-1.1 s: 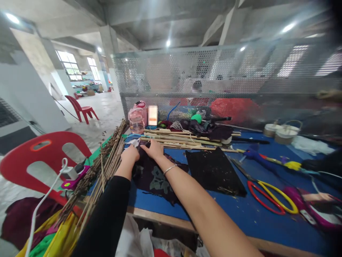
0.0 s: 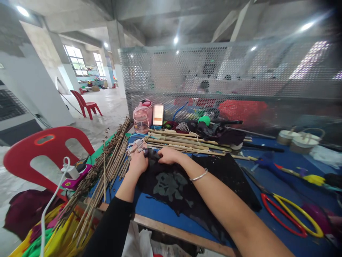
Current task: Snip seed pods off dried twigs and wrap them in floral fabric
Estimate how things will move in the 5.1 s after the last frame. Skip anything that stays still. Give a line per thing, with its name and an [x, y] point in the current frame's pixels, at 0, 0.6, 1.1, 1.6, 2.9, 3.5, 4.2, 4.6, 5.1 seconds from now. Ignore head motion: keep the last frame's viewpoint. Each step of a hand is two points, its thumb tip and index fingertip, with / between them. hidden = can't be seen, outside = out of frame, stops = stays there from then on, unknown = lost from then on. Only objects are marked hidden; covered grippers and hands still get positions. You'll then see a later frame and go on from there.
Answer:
dark purple floral fabric: [168, 186] [161, 179] [168, 174] [169, 173] [168, 176] [171, 172] [175, 177] [181, 175] [165, 176]
black cloth: [227, 178] [227, 178] [227, 178] [227, 177] [242, 177] stops
left hand: [148, 158]/[147, 157] [140, 161]/[140, 154] [187, 186]/[186, 183] [191, 182]/[184, 175] [156, 190]/[156, 192] [195, 171]/[195, 168] [197, 154]/[199, 149] [176, 174]/[171, 160] [169, 186]/[163, 173]
right hand: [162, 162]/[161, 161] [168, 180]/[167, 175] [209, 196]/[208, 188] [216, 188]/[212, 183] [189, 168]/[190, 167] [213, 184]/[205, 171] [222, 187]/[211, 175] [210, 188]/[205, 181] [169, 167]/[167, 157]

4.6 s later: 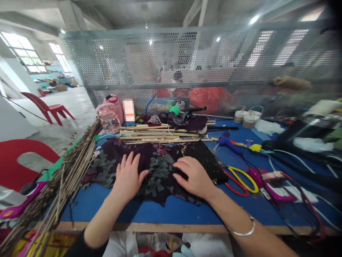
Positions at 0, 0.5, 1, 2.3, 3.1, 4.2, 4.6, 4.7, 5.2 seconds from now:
dark purple floral fabric: [145, 170] [131, 174] [133, 168] stops
black cloth: [204, 160] [204, 160] [204, 160] [198, 156] [181, 150] [180, 149] [179, 150] [179, 150] [189, 155]
pile of dried seed pods: hidden hidden hidden hidden hidden [174, 151] [175, 155] [176, 156] [196, 165]
left hand: [145, 169]/[140, 156] [139, 183]/[134, 170] [137, 183]/[134, 172] [176, 173]/[179, 174] [167, 152]/[167, 148] [168, 154]/[169, 148] [166, 153]/[167, 147] [165, 153]/[166, 147] [158, 153]/[159, 146]
right hand: [175, 175]/[171, 169] [137, 164]/[137, 153] [160, 163]/[156, 150] [211, 155]/[206, 153] [178, 156]/[177, 152] [179, 153]/[185, 155] [182, 153]/[182, 157] [185, 149]/[184, 153] [225, 156]/[224, 159]

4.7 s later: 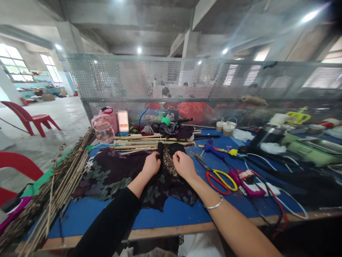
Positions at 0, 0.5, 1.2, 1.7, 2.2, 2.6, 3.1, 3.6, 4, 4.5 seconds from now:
black cloth: [171, 157] [180, 161] [185, 162] stops
handful of dried seed pods: hidden hidden [177, 157] [179, 162] [182, 156] [171, 153] [132, 166] [135, 173] [133, 170] [133, 170]
pile of dried seed pods: [169, 161] [183, 164] [183, 164] [183, 164] [183, 164] [183, 164] [183, 164] [183, 164] [172, 165] [178, 162]
left hand: [158, 160]/[160, 155] [152, 161]/[152, 154] [176, 151]/[173, 146] [175, 149]/[177, 149] [178, 145]/[180, 146] [167, 143]/[170, 143] [129, 159]/[132, 156] [130, 159]/[131, 160] [160, 150]/[163, 146] [167, 152]/[170, 147]
right hand: [176, 156]/[176, 160] [210, 161]/[210, 164] [180, 144]/[176, 147] [179, 150]/[175, 150] [185, 145]/[180, 146] [174, 142]/[169, 142] [134, 156]/[132, 158] [135, 158]/[134, 159] [175, 146]/[171, 148] [178, 145]/[175, 149]

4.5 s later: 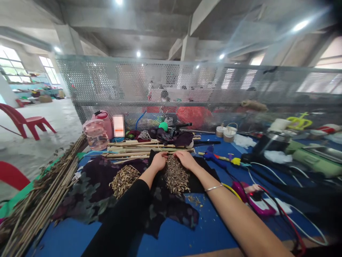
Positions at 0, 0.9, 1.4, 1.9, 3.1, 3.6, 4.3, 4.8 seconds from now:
pile of dried seed pods: [176, 174] [174, 176] [169, 174] stops
left hand: [164, 160]/[167, 154] [165, 159]/[169, 154] [159, 188]/[161, 189] [161, 189]/[164, 187] [165, 194]/[166, 192] stops
right hand: [176, 152]/[173, 157] [174, 168]/[171, 156] [172, 183]/[171, 163] [174, 171]/[174, 160] [178, 177]/[179, 178] [178, 177]/[180, 178] [180, 173]/[181, 175] [165, 164]/[165, 158]

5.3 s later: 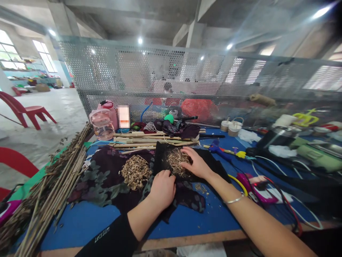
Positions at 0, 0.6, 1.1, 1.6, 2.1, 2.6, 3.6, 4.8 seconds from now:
handful of dried seed pods: [136, 172] [136, 172] [136, 172] [136, 172] [130, 176] [130, 175] [133, 174] [133, 174]
right hand: [180, 164]/[180, 153] [172, 170]/[170, 162] [181, 156]/[180, 156] [134, 159]/[135, 160] [119, 186]/[118, 172] [128, 165]/[124, 163] [179, 149]/[178, 144] [173, 150]/[170, 150]

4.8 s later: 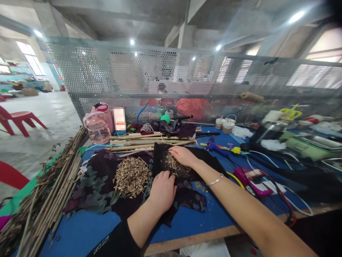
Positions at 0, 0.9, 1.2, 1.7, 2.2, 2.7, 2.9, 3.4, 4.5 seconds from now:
right hand: [172, 151]/[168, 150] [183, 148]/[184, 147] [184, 147]/[183, 146] [178, 148]/[177, 146] [179, 160]/[177, 153] [180, 167]/[181, 154] [177, 168]/[177, 157] [183, 150]/[184, 152] [124, 173]/[125, 171]

